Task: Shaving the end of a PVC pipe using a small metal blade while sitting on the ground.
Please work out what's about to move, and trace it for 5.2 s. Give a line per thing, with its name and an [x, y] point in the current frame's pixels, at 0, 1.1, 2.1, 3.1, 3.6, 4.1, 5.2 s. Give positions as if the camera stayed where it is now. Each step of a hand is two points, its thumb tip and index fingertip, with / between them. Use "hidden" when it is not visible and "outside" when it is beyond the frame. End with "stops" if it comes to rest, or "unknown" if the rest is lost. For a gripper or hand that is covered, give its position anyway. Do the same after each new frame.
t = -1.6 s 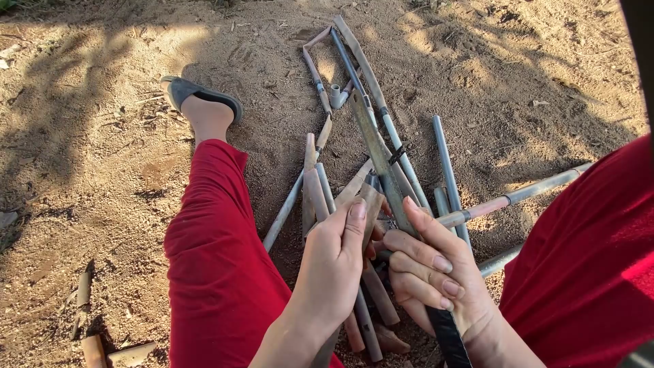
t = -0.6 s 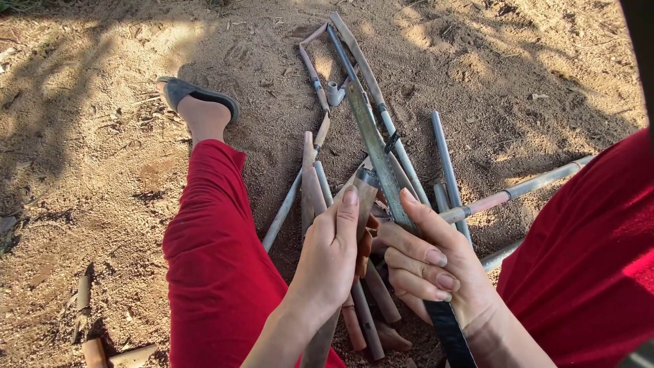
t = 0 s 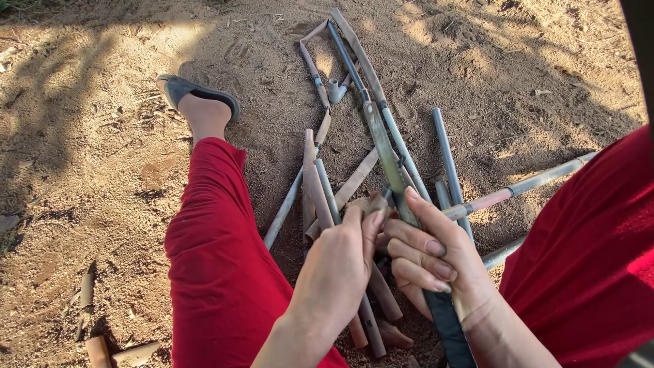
metal hacksaw blade with black taped handle: [405, 210] [398, 202] [393, 202] [404, 203] [409, 206] [403, 203] [375, 183]
short brown hose piece: [332, 261] [306, 240] [306, 248] [357, 264] [382, 255] [370, 265] [345, 271]
left hand: [376, 217]/[374, 213] [354, 211]/[348, 204] [338, 202]/[354, 223] [376, 201]/[393, 219] [392, 213]/[398, 209] [377, 214]/[384, 212] [382, 198]/[383, 195]
right hand: [417, 193]/[401, 203] [414, 197]/[401, 210] [408, 203]/[392, 207] [415, 196]/[393, 201] [425, 191]/[392, 200] [418, 200]/[383, 174] [394, 210]/[358, 201]

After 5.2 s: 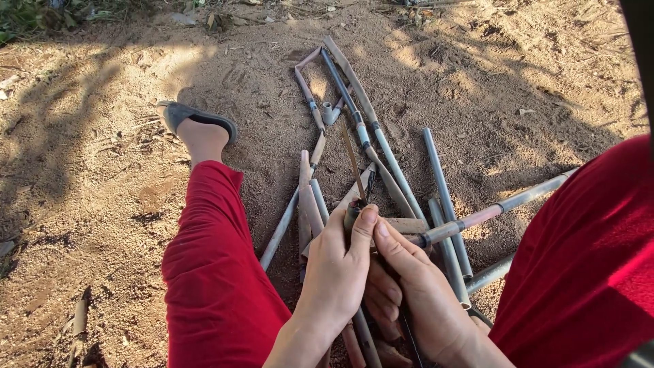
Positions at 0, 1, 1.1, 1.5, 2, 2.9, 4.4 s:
metal hacksaw blade with black taped handle: [364, 199] [359, 201] [354, 199] [377, 210] [361, 215] [347, 196] [340, 190]
left hand: [371, 214]/[373, 210] [367, 218]/[380, 230] [365, 217]/[367, 247] [358, 215]/[362, 223] [337, 208]/[354, 222] [360, 216]/[359, 242] [348, 209]/[354, 239]
right hand: [383, 225]/[349, 217] [377, 241]/[354, 236] [375, 239]/[351, 237] [395, 223]/[368, 212] [381, 235]/[351, 204] [370, 240]/[345, 215] [363, 244]/[340, 214]

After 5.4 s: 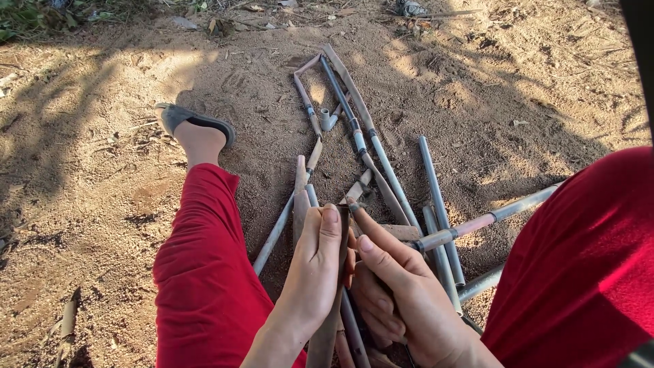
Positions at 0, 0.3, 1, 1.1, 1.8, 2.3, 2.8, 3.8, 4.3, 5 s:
metal hacksaw blade with black taped handle: [355, 222] [346, 202] [359, 221] [354, 222] [347, 202] [374, 217] [417, 228] [390, 286] [392, 268] [337, 262]
short brown hose piece: [329, 291] [327, 291] [331, 290] [330, 290] [325, 290] [325, 287] [307, 287] [310, 241] stops
long grey PVC pipe with pink hose sections and black bands: [450, 234] [450, 234] [450, 234] [450, 234] [450, 234] [450, 234] [450, 234] [452, 228] [454, 211] [444, 222]
left hand: [329, 212]/[347, 234] [350, 214]/[353, 227] [324, 212]/[351, 226] [326, 214]/[350, 228] [344, 214]/[347, 238] [302, 202]/[346, 219] [269, 201]/[319, 219] [341, 280]/[329, 266] [335, 244]/[343, 239] [315, 257]/[311, 241]
right hand: [368, 241]/[346, 208] [366, 243]/[339, 215] [373, 238]/[338, 209] [369, 242]/[340, 213] [368, 242]/[337, 224] [388, 230]/[361, 202] [425, 212]/[410, 202] [389, 268]/[383, 289] [393, 260]/[381, 252] [337, 275]/[348, 233]

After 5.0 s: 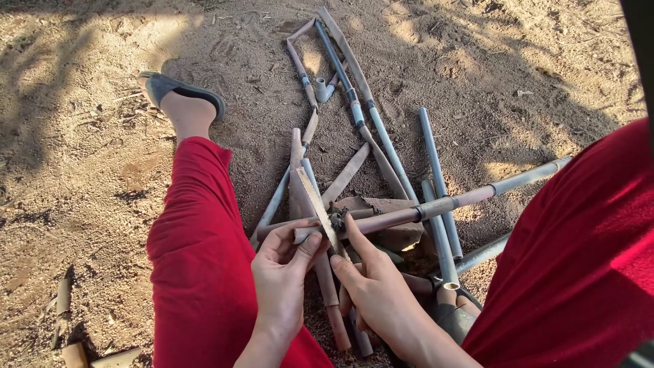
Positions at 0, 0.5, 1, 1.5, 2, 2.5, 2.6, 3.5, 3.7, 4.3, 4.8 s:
metal hacksaw blade with black taped handle: [337, 245] [340, 242] [346, 239] [358, 246] [351, 243] [373, 249] [396, 243] [401, 260] stops
long grey PVC pipe with pink hose sections and black bands: [450, 203] [448, 205] [448, 206] [447, 205] [449, 205] [445, 205] [440, 204] [409, 206] [408, 205] [400, 208] [397, 207]
left hand: [314, 240]/[309, 223] [313, 240]/[309, 223] [317, 238]/[313, 223] [314, 235]/[318, 224] [336, 238]/[336, 229] [329, 241]/[329, 228] [324, 237]/[326, 227] [263, 224]/[278, 223] [257, 225]/[271, 221] [269, 225]/[279, 224] [255, 227]/[268, 226]
right hand: [338, 259]/[348, 216] [348, 253]/[335, 227] [351, 249]/[340, 221] [359, 243]/[342, 220] [361, 242]/[341, 219] [365, 233]/[355, 202] [393, 229]/[397, 200] [406, 244]/[394, 246] [407, 243]/[409, 234] [403, 242]/[414, 225] [401, 241]/[410, 226]

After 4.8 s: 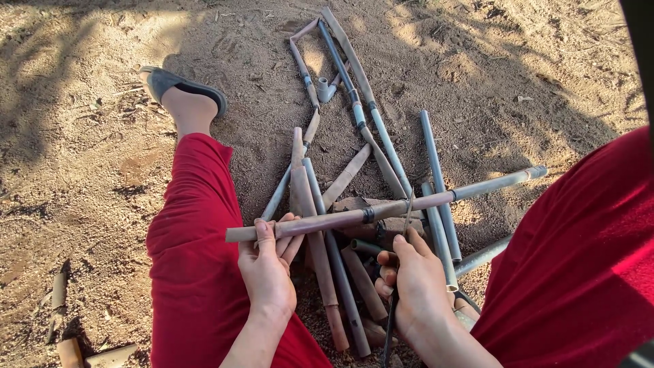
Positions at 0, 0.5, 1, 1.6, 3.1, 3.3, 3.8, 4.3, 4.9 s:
metal hacksaw blade with black taped handle: [401, 258] [389, 255] [404, 261] [389, 269] [323, 237] [328, 234] [362, 227] [363, 224] [344, 263]
long grey PVC pipe with pink hose sections and black bands: [400, 208] [404, 208] [383, 229] [372, 232] [333, 129] [339, 127] [343, 177] [343, 193] [331, 265]
left hand: [257, 225]/[269, 225] [256, 216]/[271, 219] [183, 237]/[213, 241] [328, 269]/[314, 241] [271, 185]/[323, 217] [275, 185]/[322, 230] [306, 219]/[327, 245] [293, 235]/[308, 246] [278, 269]/[269, 290]
right hand: [402, 242]/[411, 226] [390, 226]/[384, 228] [402, 223]/[399, 222] [383, 235]/[383, 236] [324, 256]/[333, 192] [328, 252]/[339, 191] [361, 229]/[376, 196] [357, 240]/[373, 183] [345, 274]/[351, 250]

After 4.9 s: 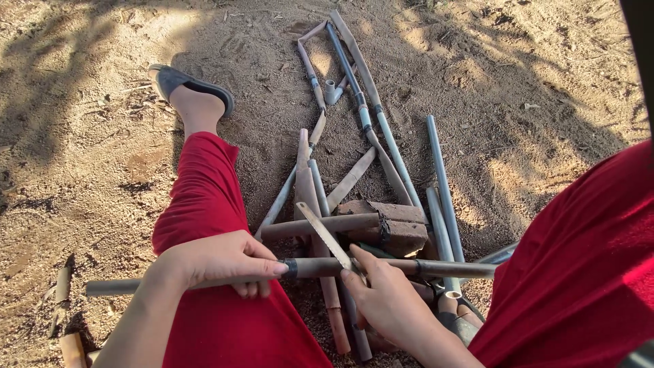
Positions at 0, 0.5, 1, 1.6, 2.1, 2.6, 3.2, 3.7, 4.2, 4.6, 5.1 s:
metal hacksaw blade with black taped handle: [347, 266] [365, 249] [371, 247] [354, 255] [339, 250] [331, 252] [334, 258] [336, 257] [337, 258] [338, 257] [340, 253]
long grey PVC pipe with pink hose sections and black bands: [335, 267] [340, 265] [338, 251] [318, 230] [308, 224] [314, 230] [315, 237] [317, 241] [319, 244] stops
left hand: [282, 270]/[272, 290] [325, 273]/[325, 310] [315, 241]/[322, 250] [289, 218]/[299, 215] [271, 217]/[284, 208] [287, 224]/[290, 215] [282, 224]/[293, 221] [309, 232]/[308, 226] [302, 233]/[309, 221] stops
right hand: [349, 276]/[354, 253] [364, 257]/[364, 240] [369, 252]/[366, 231] [348, 244]/[353, 219] [343, 254]/[354, 229] [331, 259]/[341, 225] [334, 266]/[334, 232] [340, 264]/[330, 242] [341, 266]/[333, 245] [341, 264]/[336, 243] [345, 262]/[337, 244]

